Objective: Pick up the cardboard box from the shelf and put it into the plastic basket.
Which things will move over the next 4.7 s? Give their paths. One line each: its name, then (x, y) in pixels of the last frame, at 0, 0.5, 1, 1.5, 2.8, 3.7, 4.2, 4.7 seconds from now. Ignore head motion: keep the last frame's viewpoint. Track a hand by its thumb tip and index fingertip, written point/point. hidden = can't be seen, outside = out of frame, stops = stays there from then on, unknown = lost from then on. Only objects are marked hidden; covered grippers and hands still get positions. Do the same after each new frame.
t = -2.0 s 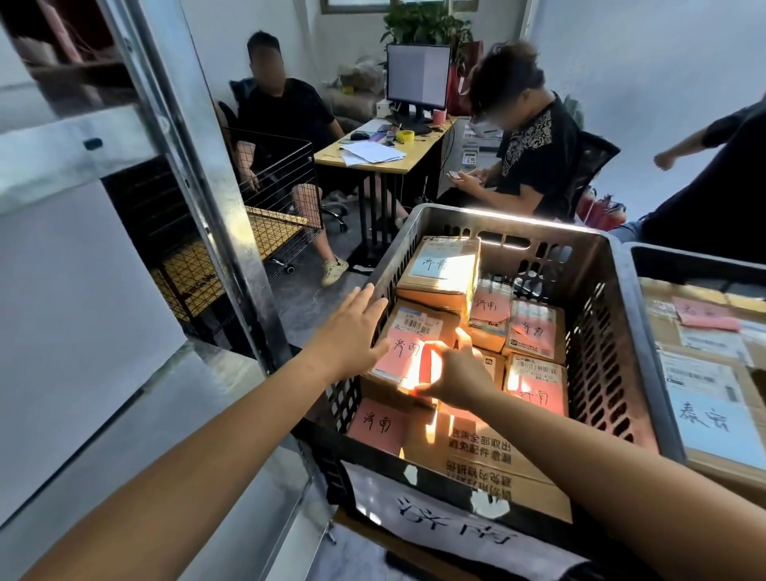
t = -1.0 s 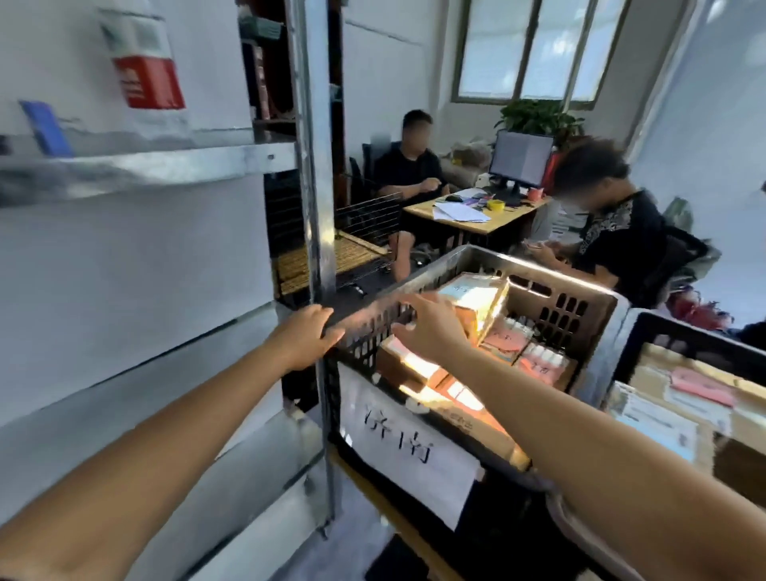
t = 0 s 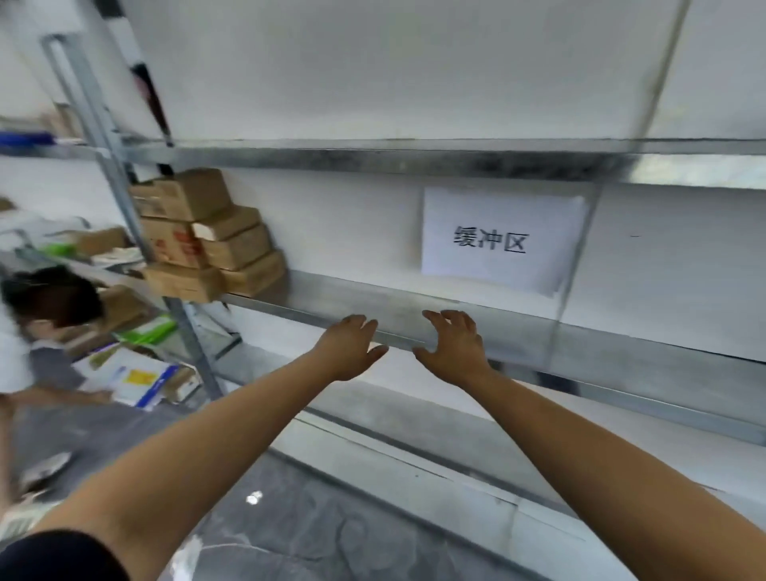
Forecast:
flat yellow-taped cardboard box with pink note: (227, 222) (227, 222) (227, 222) (221, 217) (241, 219) (345, 311) (474, 482) outside
left hand: (386, 344)/(373, 316) (246, 335)/(236, 317) (232, 274)/(226, 268) (199, 217)/(200, 219) (231, 229)/(230, 223) (340, 296)/(333, 296) (468, 453)/(484, 422) (659, 487)/(679, 467)
right hand: (413, 345)/(425, 308) (278, 325)/(291, 300) (243, 258)/(255, 244) (225, 221)/(234, 212) (227, 231)/(254, 216) (359, 318)/(372, 306) (593, 516)/(669, 515) outside

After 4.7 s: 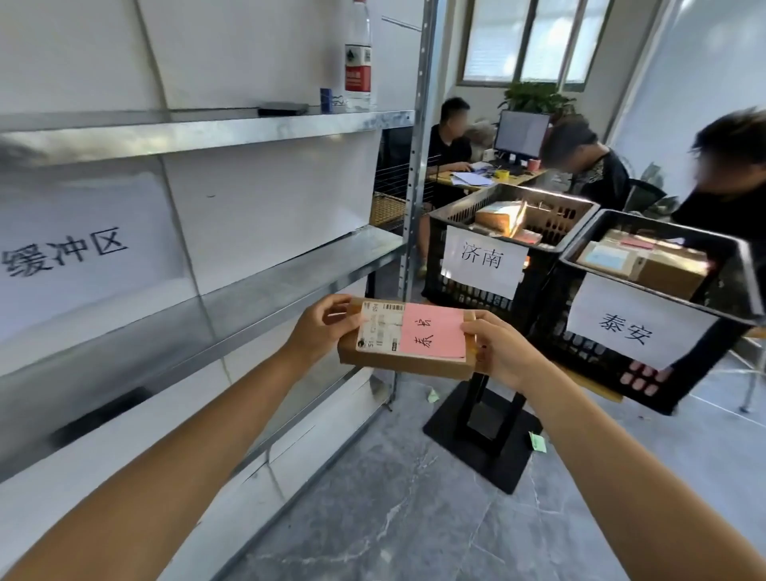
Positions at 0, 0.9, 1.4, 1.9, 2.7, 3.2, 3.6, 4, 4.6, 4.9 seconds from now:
flat yellow-taped cardboard box with pink note: (409, 338) (477, 210) (580, 193) (703, 240) (665, 308) (660, 295) (681, 240) (681, 240) hidden hidden
left hand: (361, 317)/(358, 302) (479, 247)/(474, 227) (573, 224)/(569, 213) (607, 243)/(613, 229) (617, 254)/(633, 239) (615, 248)/(624, 237) (600, 238)/(600, 228) (520, 225)/(512, 215) (360, 261)/(340, 246) (192, 366)/(155, 347)
right hand: (458, 328)/(454, 323) (495, 250)/(497, 240) (591, 237)/(597, 218) (719, 269)/(744, 255) (677, 322)/(677, 324) (653, 294)/(671, 291) (619, 240)/(637, 224) (541, 221)/(549, 202) (370, 253)/(365, 225) (220, 360)/(206, 318)

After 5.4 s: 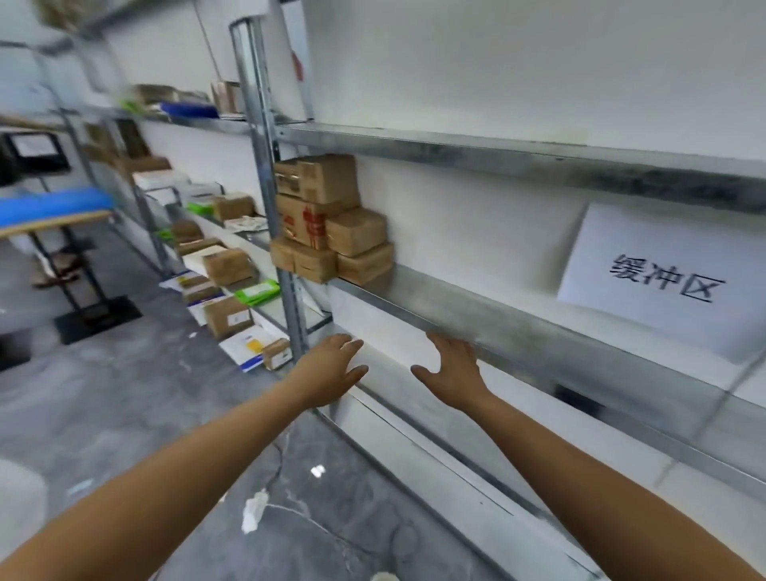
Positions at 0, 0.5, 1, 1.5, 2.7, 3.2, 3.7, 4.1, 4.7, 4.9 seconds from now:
chunky cardboard box with pink note: (357, 230) (357, 230) (357, 230) (357, 227) (409, 239) (510, 332) (747, 556) outside hidden hidden
left hand: (366, 363)/(362, 335) (351, 277)/(348, 261) (349, 261)/(345, 251) (347, 221)/(345, 216) (387, 211)/(394, 226) (476, 284)/(495, 301) (699, 487)/(700, 468) outside unknown
right hand: (412, 364)/(428, 331) (376, 270)/(388, 254) (370, 245)/(377, 233) (351, 227)/(358, 219) (424, 236)/(419, 238) (546, 344)/(545, 341) outside outside unknown

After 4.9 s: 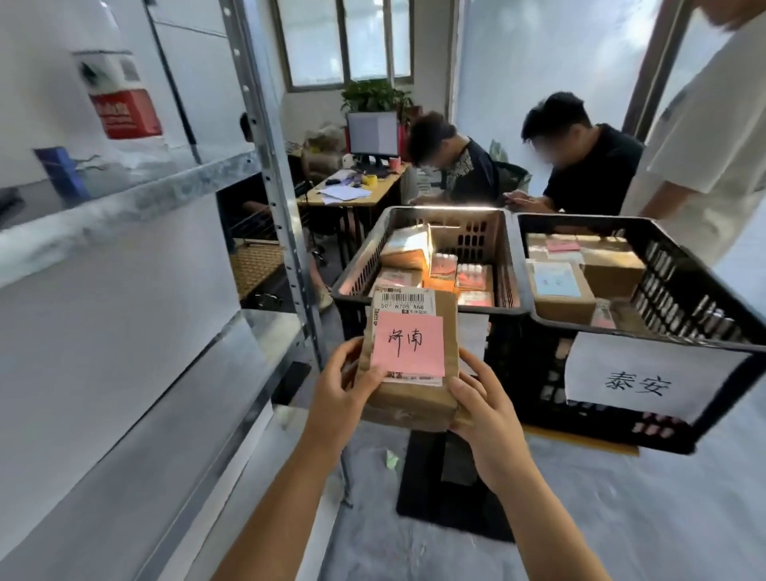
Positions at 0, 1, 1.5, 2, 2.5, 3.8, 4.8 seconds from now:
chunky cardboard box with pink note: (409, 357) (451, 246) (441, 275) (438, 283) (439, 287) (440, 286) hidden
left hand: (384, 362)/(370, 334) (414, 248)/(409, 234) (417, 262)/(421, 249) (415, 263)/(418, 251) (419, 268)/(420, 256) (416, 273)/(411, 258) (224, 486)/(143, 474)
right hand: (449, 377)/(450, 345) (468, 246)/(465, 247) (455, 277)/(461, 273) (455, 294)/(453, 293) (436, 299)/(445, 279) (456, 296)/(449, 274) (273, 455)/(238, 390)

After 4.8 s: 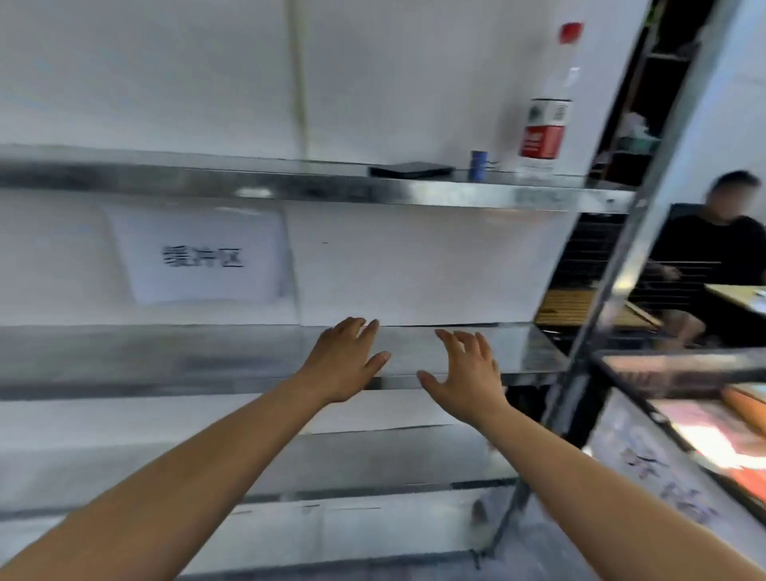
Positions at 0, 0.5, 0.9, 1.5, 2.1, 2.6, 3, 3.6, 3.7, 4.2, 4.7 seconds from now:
narrow cardboard box with pink note and '4' sticker: hidden outside outside outside outside outside outside outside (1, 350) (102, 473) (230, 548)
left hand: (387, 348)/(375, 312) outside outside outside outside outside outside outside outside/(0, 338) (58, 467)/(73, 445) (170, 545)/(212, 493)
right hand: (417, 366)/(440, 323) (22, 483)/(80, 409) outside outside outside outside outside (1, 338)/outside (26, 347)/outside (82, 497)/(111, 489) outside/(256, 568)

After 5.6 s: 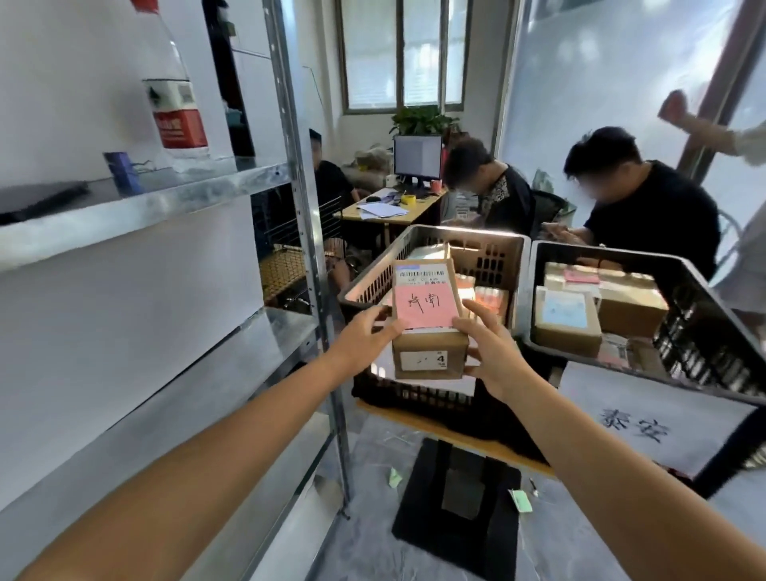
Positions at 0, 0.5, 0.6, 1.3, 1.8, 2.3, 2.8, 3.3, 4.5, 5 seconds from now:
narrow cardboard box with pink note and '4' sticker: (427, 319) (443, 262) (449, 264) (487, 263) (487, 277) (487, 273) (490, 281) stops
left hand: (406, 316)/(394, 302) (426, 258)/(418, 256) (434, 261)/(424, 258) (451, 274)/(452, 259) (455, 267)/(456, 251) (457, 269)/(458, 254) (457, 266)/(457, 253) (458, 267)/(458, 252) (434, 275)/(428, 263) (409, 277)/(392, 267)
right hand: (450, 319)/(458, 299) (459, 255)/(460, 247) (463, 254)/(465, 248) (500, 248)/(501, 247) (498, 258)/(503, 258) (467, 279)/(499, 263) (467, 288)/(499, 279) (472, 280)/(495, 271) (459, 280)/(475, 258) (431, 284)/(437, 258)

